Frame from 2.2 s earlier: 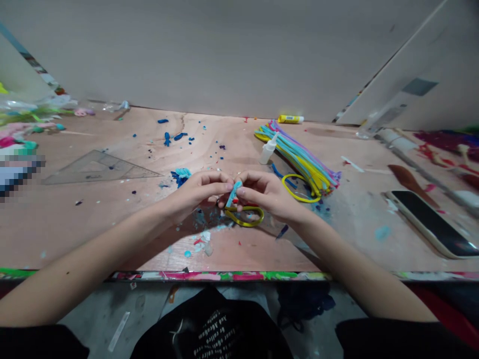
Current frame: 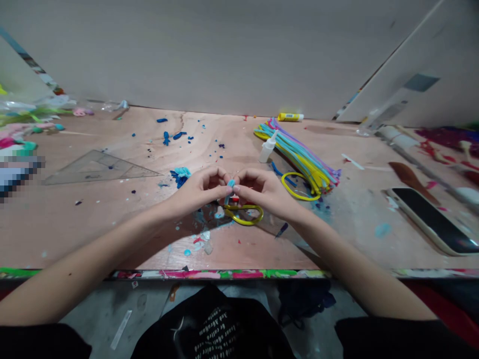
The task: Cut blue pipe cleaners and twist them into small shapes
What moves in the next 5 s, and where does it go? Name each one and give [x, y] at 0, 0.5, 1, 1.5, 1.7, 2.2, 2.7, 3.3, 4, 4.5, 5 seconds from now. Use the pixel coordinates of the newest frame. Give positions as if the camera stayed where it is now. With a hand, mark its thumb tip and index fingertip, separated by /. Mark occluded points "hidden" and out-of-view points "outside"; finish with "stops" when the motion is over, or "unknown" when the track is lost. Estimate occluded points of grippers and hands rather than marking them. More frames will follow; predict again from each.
left hand: [237, 192]/[229, 187] [239, 193]/[228, 187] [234, 194]/[226, 191] [237, 194]/[228, 191] [239, 194]/[229, 184] [234, 190]/[229, 187] [234, 193]/[228, 191] [237, 195]/[231, 192] [232, 188]/[226, 188] [235, 190]/[230, 185] [229, 176]/[221, 176]
right hand: [230, 192]/[234, 189] [229, 188]/[233, 188] [230, 188]/[234, 190] [234, 190]/[236, 191] [235, 183]/[237, 185] [235, 188]/[234, 188] [237, 192]/[235, 193] [237, 195]/[237, 195] [236, 189]/[233, 192] [234, 193]/[235, 195] [233, 183]/[230, 183]

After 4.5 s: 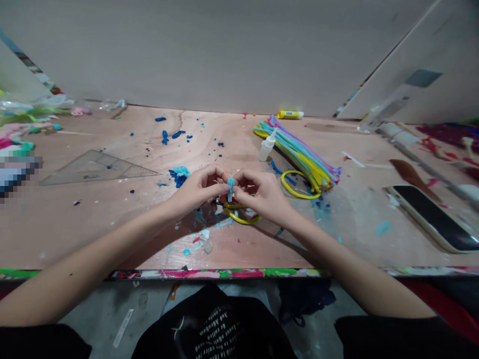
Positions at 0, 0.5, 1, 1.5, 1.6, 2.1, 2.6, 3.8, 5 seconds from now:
short light blue pipe cleaner: [231, 186] [225, 179] [223, 178] [226, 174] [225, 174] [228, 176] [227, 176] [232, 181] [224, 176]
left hand: [234, 189]/[229, 184] [228, 175]/[220, 175] [227, 174]/[229, 167] [234, 180]/[230, 176] [233, 181]/[229, 177] [232, 177]/[231, 178] [232, 176]/[230, 175] [232, 180]/[229, 179] [229, 177]/[222, 176]
right hand: [233, 192]/[234, 194] [232, 182]/[229, 182] [229, 184]/[227, 189] [236, 181]/[236, 188] [235, 182]/[237, 188] [236, 185]/[238, 189] [237, 185]/[234, 189] [237, 184]/[234, 183] [236, 178]/[233, 180]

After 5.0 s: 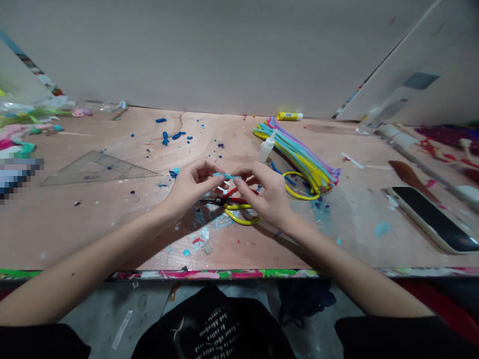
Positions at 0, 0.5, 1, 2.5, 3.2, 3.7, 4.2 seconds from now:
short light blue pipe cleaner: [224, 177] [228, 181] [229, 181] [214, 159] [216, 164] [216, 165] [216, 161]
scissors with yellow and red handles: [235, 204] [235, 204] [235, 204] [246, 175] [245, 177] [246, 178] [237, 198]
left hand: [229, 178]/[222, 177] [231, 182]/[225, 179] [230, 181]/[223, 178] [213, 161]/[212, 162] [216, 166]/[217, 165] [215, 165]/[214, 165] [211, 161]/[211, 161]
right hand: [236, 179]/[233, 181] [232, 175]/[237, 187] [234, 174]/[237, 192] [233, 188]/[245, 176] [232, 188]/[244, 179] [232, 186]/[247, 183] [238, 199]/[244, 197]

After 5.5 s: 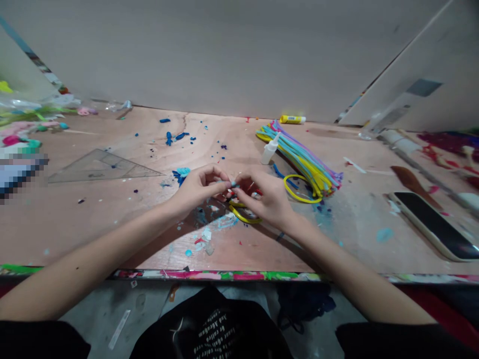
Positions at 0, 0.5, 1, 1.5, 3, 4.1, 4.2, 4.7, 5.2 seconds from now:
left hand: [234, 184]/[226, 182] [233, 187]/[233, 191] [230, 175]/[226, 181] [234, 177]/[228, 181] [233, 182]/[226, 184] [237, 194]/[234, 192] [237, 193]/[233, 192] [238, 199]/[231, 198] [239, 191]/[230, 192]

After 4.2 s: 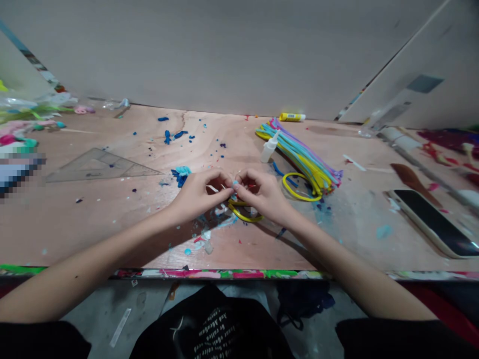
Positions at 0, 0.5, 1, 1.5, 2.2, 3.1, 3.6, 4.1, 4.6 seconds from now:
short light blue pipe cleaner: [235, 183] [233, 191] [235, 187] [233, 185] [232, 186] [230, 187] [229, 187] [229, 200] [230, 188]
left hand: [236, 192]/[232, 190] [237, 197]/[230, 197] [239, 189]/[229, 191] [236, 185]/[226, 189] [236, 183]/[227, 185] [231, 180]/[227, 180] [229, 180]/[229, 183] [226, 206]/[225, 198] [230, 190]/[227, 193]

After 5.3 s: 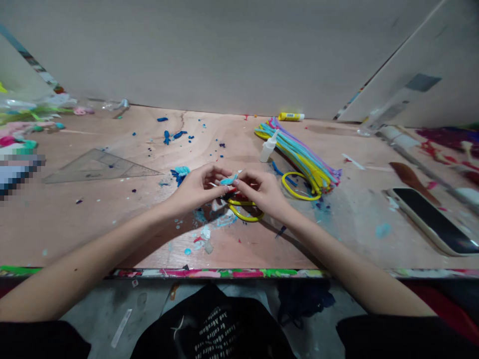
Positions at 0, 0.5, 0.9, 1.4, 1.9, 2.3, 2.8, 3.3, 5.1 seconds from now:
left hand: [232, 188]/[229, 177] [230, 180]/[226, 175] [231, 183]/[228, 176] [231, 183]/[226, 170] [236, 188]/[229, 184] [231, 190]/[228, 186] [226, 186]/[227, 187] [228, 186]/[227, 186] [228, 182]/[225, 183]

